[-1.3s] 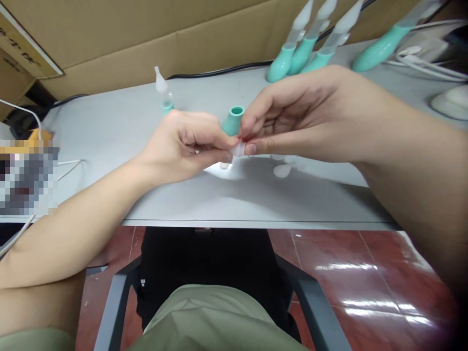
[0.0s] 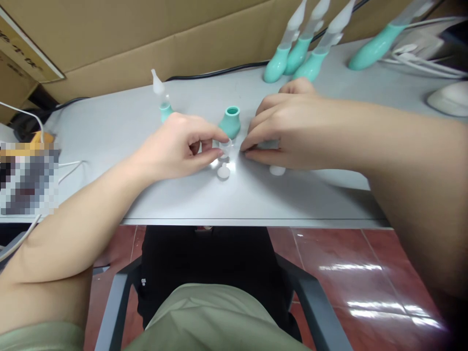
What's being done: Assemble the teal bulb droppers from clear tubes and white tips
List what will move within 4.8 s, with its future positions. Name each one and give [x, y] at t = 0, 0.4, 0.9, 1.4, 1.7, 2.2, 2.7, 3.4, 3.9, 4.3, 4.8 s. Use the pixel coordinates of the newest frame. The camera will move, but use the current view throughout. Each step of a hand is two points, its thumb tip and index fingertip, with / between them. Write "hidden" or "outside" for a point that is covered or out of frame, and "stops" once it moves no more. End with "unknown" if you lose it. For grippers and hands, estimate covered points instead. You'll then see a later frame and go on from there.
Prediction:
clear plastic tube: [225, 149] [224, 145] [229, 133] [229, 132] [229, 131] [232, 131] [237, 119] [233, 128] [233, 127] [232, 124] [263, 63]
small translucent side cap: hidden hidden [235, 127] [234, 128] [234, 128] [236, 129] [240, 117] hidden hidden hidden [276, 64]
left hand: [215, 152]/[228, 149] [217, 147]/[219, 149] [228, 136]/[223, 137] [220, 132]/[225, 138] [216, 133]/[225, 142] [230, 127]/[223, 139] [236, 126]/[232, 126] [237, 127]/[221, 136] [235, 123]/[214, 132] [247, 124]/[216, 135] [230, 133]/[227, 69]
right hand: [236, 145]/[249, 154] [244, 137]/[241, 145] [230, 126]/[234, 127] [235, 128]/[237, 131] [233, 129]/[237, 131] [235, 129]/[241, 133] [230, 128]/[230, 131] [227, 129]/[239, 134] [224, 134]/[239, 136] [222, 136]/[241, 134] [261, 81]/[257, 88]

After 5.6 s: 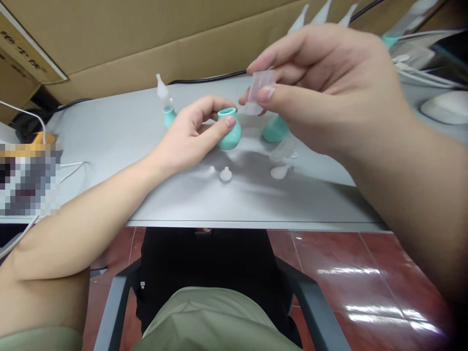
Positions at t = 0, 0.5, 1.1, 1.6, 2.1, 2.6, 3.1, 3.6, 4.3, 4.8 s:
clear plastic tube: [259, 93] [247, 105] [244, 117] [241, 120] [239, 124] [244, 131] [238, 122] [219, 107] [231, 126] [229, 132]
teal rubber bulb: [228, 130] [224, 138] [221, 140] [219, 142] [218, 144] [218, 150] [214, 150] [203, 140] [207, 148] [205, 147]
white dropper tip: [226, 175] [226, 175] [226, 175] [226, 175] [226, 175] [226, 175] [226, 175] [226, 174] [248, 111] [246, 120]
left hand: [236, 116]/[234, 114] [263, 126]/[239, 142] [272, 130]/[239, 147] [268, 137]/[226, 150] [266, 136]/[226, 153] [265, 157]/[227, 162] [253, 122]/[232, 148] [232, 102]/[217, 132] [266, 125]/[231, 145] [258, 132]/[232, 153]
right hand: [229, 108]/[253, 77] [233, 110]/[251, 93] [222, 131]/[257, 105] [225, 127]/[258, 112] [224, 130]/[256, 122] [246, 158]/[263, 134] [223, 132]/[244, 122] [226, 173]/[233, 171] [242, 116]/[240, 117] [237, 122]/[236, 122]

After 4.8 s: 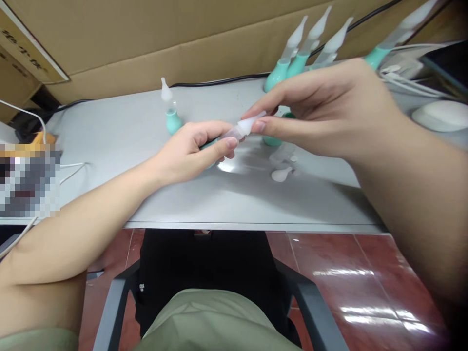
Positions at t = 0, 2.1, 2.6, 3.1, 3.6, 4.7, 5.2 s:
clear plastic tube: [232, 136] hidden [221, 98] stops
teal rubber bulb: [209, 150] [221, 120] stops
white dropper tip: [249, 124] hidden [222, 83] stops
white dropper tip: [280, 175] [280, 175] [275, 169] [272, 164] [257, 120] [256, 121] [257, 125]
small translucent valve insert: [297, 173] [297, 173] hidden hidden hidden [272, 117] hidden
left hand: [261, 136]/[234, 156] [240, 126]/[284, 58] [258, 169]/[275, 177] [250, 159]/[263, 167] [242, 122]/[245, 118] [252, 125]/[255, 121] [261, 133]/[257, 125]

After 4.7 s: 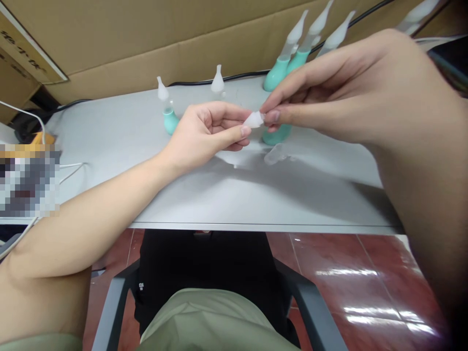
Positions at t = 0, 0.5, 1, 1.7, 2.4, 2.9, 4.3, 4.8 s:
white dropper tip: [254, 120] [254, 124] [259, 129] [255, 126] [255, 113] [255, 125] [257, 141] [255, 114]
left hand: [250, 124]/[253, 120] [258, 133]/[255, 124] [263, 141]/[255, 133] [256, 135]/[246, 133] [258, 118]/[252, 119] [256, 136]/[245, 133] [257, 149]/[255, 149] [256, 124]/[253, 125]
right hand: [262, 118]/[260, 114] [256, 120]/[263, 125] [250, 133]/[267, 123] [242, 127]/[266, 124] [239, 121]/[265, 115] [240, 134]/[265, 126] [239, 139]/[264, 145] [244, 124]/[262, 114]

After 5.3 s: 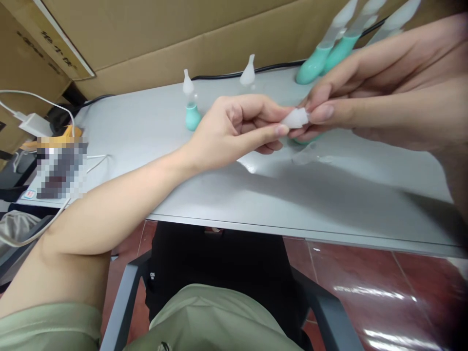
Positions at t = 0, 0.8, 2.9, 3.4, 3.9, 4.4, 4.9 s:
white dropper tip: [295, 119] [294, 100] hidden [280, 162] stops
clear plastic tube: [306, 155] [306, 155] [305, 155] [311, 130] [300, 124] [296, 116] [295, 116]
small translucent side cap: [328, 159] [328, 159] hidden hidden [307, 117] [298, 105] hidden
left hand: [276, 124]/[292, 119] [282, 102]/[284, 105] [281, 157]/[309, 154] [300, 129]/[290, 136] [315, 131]/[283, 129] [300, 113]/[281, 122] [308, 116]/[280, 120]

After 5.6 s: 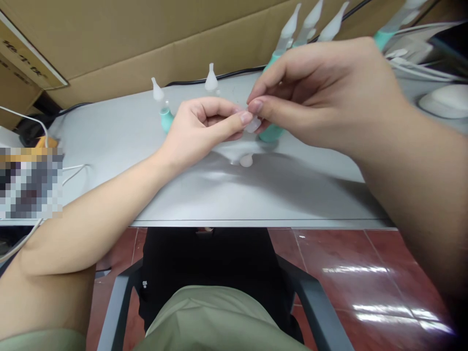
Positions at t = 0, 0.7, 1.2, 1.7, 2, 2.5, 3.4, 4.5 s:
clear plastic tube: [251, 122] [247, 121] [249, 122] [245, 122] [246, 126] [245, 123] [249, 108] [277, 92]
small translucent side cap: hidden [247, 117] [254, 122] [250, 123] [250, 123] [250, 123] [261, 110] [287, 83]
left hand: [262, 112]/[244, 122] [251, 124]/[235, 124] [256, 125]/[245, 126] [290, 129]/[269, 123] [251, 129]/[248, 138] [252, 132]/[243, 134] [251, 124]/[242, 89] [239, 135]/[243, 119]
right hand: [249, 104]/[253, 111] [249, 118]/[250, 119] [240, 132]/[254, 120] [236, 135]/[250, 122] [239, 141]/[252, 125] [246, 133]/[249, 121] [239, 141]/[241, 102] [267, 120]/[257, 85]

